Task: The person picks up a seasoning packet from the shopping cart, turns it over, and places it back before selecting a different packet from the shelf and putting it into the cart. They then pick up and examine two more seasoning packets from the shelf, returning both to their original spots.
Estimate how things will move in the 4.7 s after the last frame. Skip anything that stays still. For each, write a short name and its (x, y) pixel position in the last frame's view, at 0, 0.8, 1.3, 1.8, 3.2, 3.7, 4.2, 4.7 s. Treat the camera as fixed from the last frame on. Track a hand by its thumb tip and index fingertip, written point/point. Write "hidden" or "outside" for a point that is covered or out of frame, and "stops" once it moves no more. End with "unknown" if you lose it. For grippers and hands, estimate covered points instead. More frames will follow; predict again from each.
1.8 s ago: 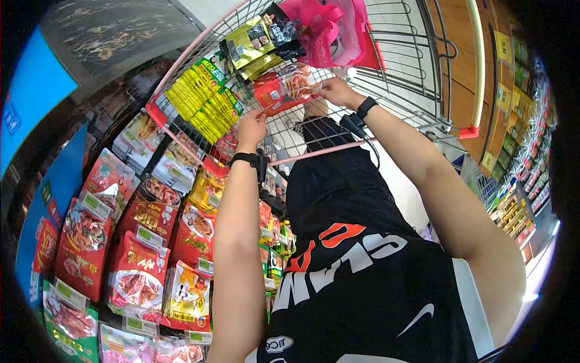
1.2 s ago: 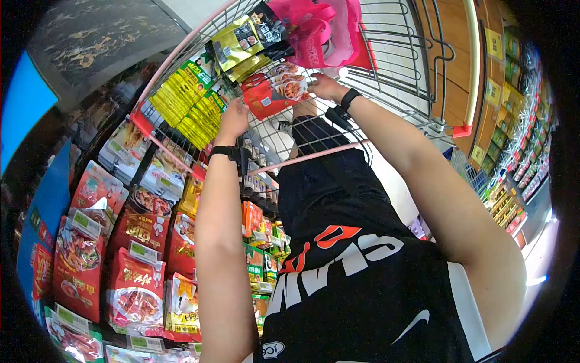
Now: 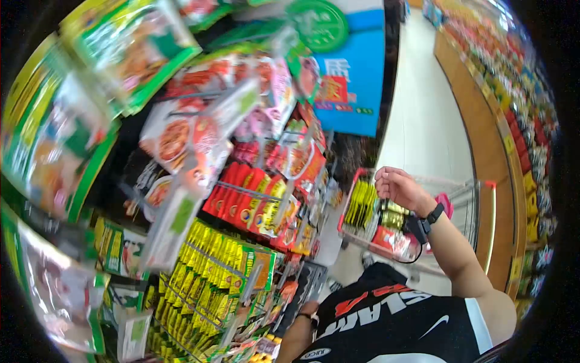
red and white seasoning packet: (195, 150) (202, 128) (191, 154) (231, 153) (381, 274) (397, 264) (421, 243) (447, 232)
left hand: (320, 303)/(317, 307) (313, 325)/(311, 327) (307, 319)/(305, 321) (309, 317)/(309, 320) (382, 277)/(377, 274) (404, 278)/(401, 275) (421, 265)/(420, 258) (435, 258)/(426, 251)
right hand: (385, 173)/(380, 179) (218, 153)/(212, 173) (218, 182)/(218, 197) (277, 183)/(264, 173) (411, 282)/(404, 276) (417, 275)/(419, 271) (439, 271)/(428, 254) (450, 235)/(445, 227)

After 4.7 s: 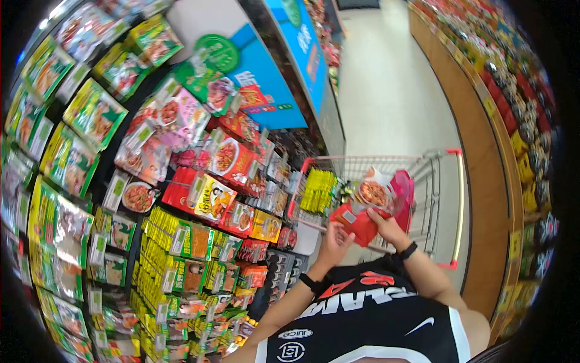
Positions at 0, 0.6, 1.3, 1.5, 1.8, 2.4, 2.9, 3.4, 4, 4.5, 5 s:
red and white seasoning packet: (365, 207) (346, 224) (333, 234) (333, 230) (344, 209) (352, 214) stops
left hand: (353, 236)/(342, 228) (336, 237)/(335, 230) (321, 242)/(319, 237) (318, 240)/(320, 233) (320, 214)/(325, 208) (335, 212)/(337, 212) (333, 219)/(334, 219) (338, 221)/(337, 221) (340, 216)/(335, 217) (334, 211)/(332, 210) (348, 227)/(347, 226)
right hand: (369, 210)/(366, 203) (355, 220)/(355, 210) (357, 236)/(356, 231) (359, 221)/(356, 216) (371, 208)/(364, 203) (365, 223)/(364, 226) (362, 229)/(365, 233) (364, 229)/(368, 231) (365, 225)/(373, 222) (366, 228)/(371, 230) (368, 252)/(365, 241)

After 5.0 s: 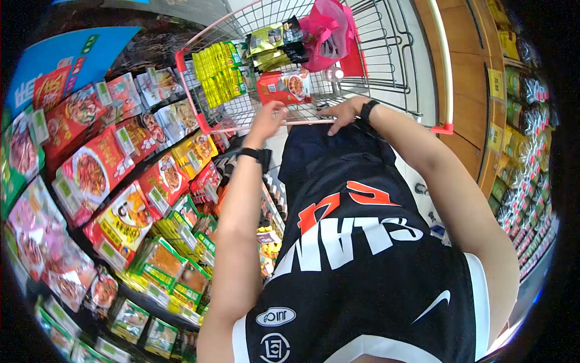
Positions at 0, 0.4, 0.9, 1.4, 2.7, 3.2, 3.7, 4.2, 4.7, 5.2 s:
red and white seasoning packet: (69, 272) (69, 272) (69, 272) (69, 272) (69, 282) (92, 325) (119, 286) (223, 227) (228, 225) (216, 222)
left hand: (285, 110)/(283, 107) (289, 139)/(274, 126) (239, 195)/(243, 191) (134, 300)/(122, 295) (80, 282)/(78, 279) (122, 329)/(109, 333) (159, 291)/(142, 290) (273, 257)/(261, 268) (238, 231)/(228, 213) (227, 227)/(223, 216)
right hand: (330, 134)/(317, 113) (335, 121)/(323, 118) (330, 105)/(319, 102) (330, 87)/(326, 81) (329, 96)/(327, 82) (327, 95)/(328, 83) (306, 117)/(304, 104) (258, 186)/(252, 172) (252, 222)/(241, 206) (230, 214)/(227, 200)

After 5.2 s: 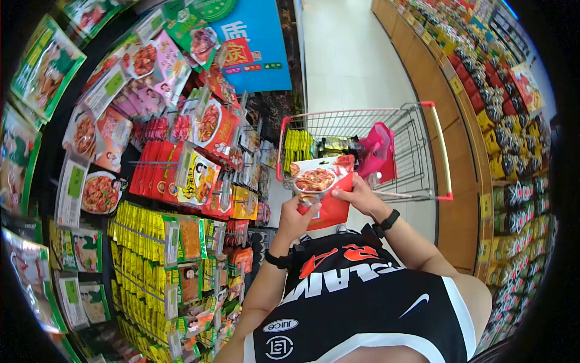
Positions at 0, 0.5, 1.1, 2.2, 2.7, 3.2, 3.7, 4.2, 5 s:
red and white seasoning packet: (322, 191) (312, 172) (293, 186) (337, 151) (341, 174) (338, 178) (339, 178) (338, 177) (332, 200)
left hand: (319, 206)/(315, 201) (294, 196)/(289, 185) (281, 199)/(273, 185) (325, 150)/(323, 151) (328, 171)/(327, 176) (330, 172)/(325, 166) (331, 172)/(325, 166) (321, 178)/(319, 176) (293, 295)/(295, 294)
right hand: (333, 190)/(330, 186) (326, 177)/(320, 176) (336, 184)/(330, 181) (352, 152)/(351, 155) (355, 172)/(357, 177) (353, 184)/(354, 188) (356, 182)/(357, 184) (355, 172)/(358, 176) (270, 167)/(271, 179)

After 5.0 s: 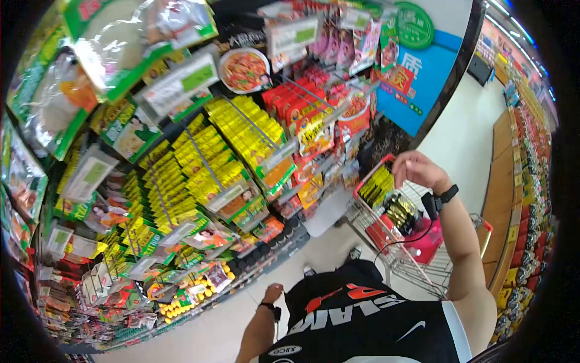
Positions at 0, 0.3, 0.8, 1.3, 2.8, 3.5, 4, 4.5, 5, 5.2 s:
red and white seasoning packet: (289, 30) (289, 30) (288, 27) (300, 36) (374, 95) (310, 216) (311, 218) (335, 223) (346, 213) (344, 214)
left hand: (281, 288)/(284, 289) (277, 293)/(279, 294) (275, 301)/(277, 300) (268, 289)/(272, 288) (280, 281)/(282, 282) (323, 243)/(319, 227) (323, 237)/(316, 222) (330, 244)/(324, 224) (326, 234)/(303, 213) (322, 232)/(295, 213)
right hand: (408, 162)/(397, 173) (340, 74)/(323, 75) (302, 41)/(283, 60) (303, 40)/(288, 48) (374, 125)/(377, 113) (337, 229)/(334, 218) (338, 235)/(334, 228) (335, 259)/(332, 220) (349, 221)/(348, 210) (347, 222)/(344, 211)

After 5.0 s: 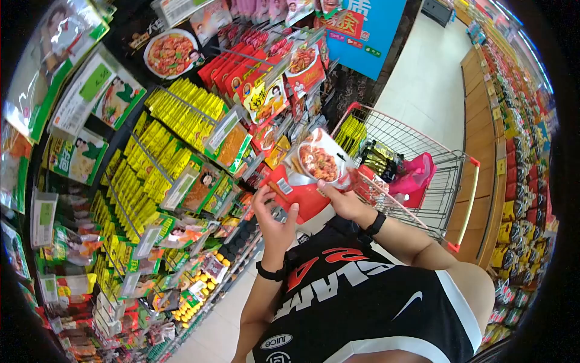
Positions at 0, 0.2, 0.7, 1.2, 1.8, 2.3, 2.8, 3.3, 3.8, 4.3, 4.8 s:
red and white seasoning packet: (309, 176) (305, 178) (306, 184) (358, 189) (381, 167) (370, 180) (371, 174) (367, 163) (360, 166) (358, 183) (358, 183)
left hand: (296, 203)/(265, 185) (291, 201)/(257, 187) (300, 200)/(284, 184) (347, 190)/(345, 185) (371, 155)/(371, 154) (363, 169)/(362, 171) (360, 170)/(356, 173) (363, 173)/(361, 170) (365, 175)/(364, 168) (334, 208)/(332, 208) (344, 201)/(341, 202)
right hand: (318, 183)/(315, 171) (316, 185)/(311, 173) (331, 190)/(326, 175) (383, 179)/(381, 181) (406, 168)/(403, 166) (385, 189)/(382, 190) (381, 170)/(381, 173) (358, 158)/(358, 143) (357, 149)/(357, 144) (356, 156)/(357, 156) (361, 147)/(362, 150)

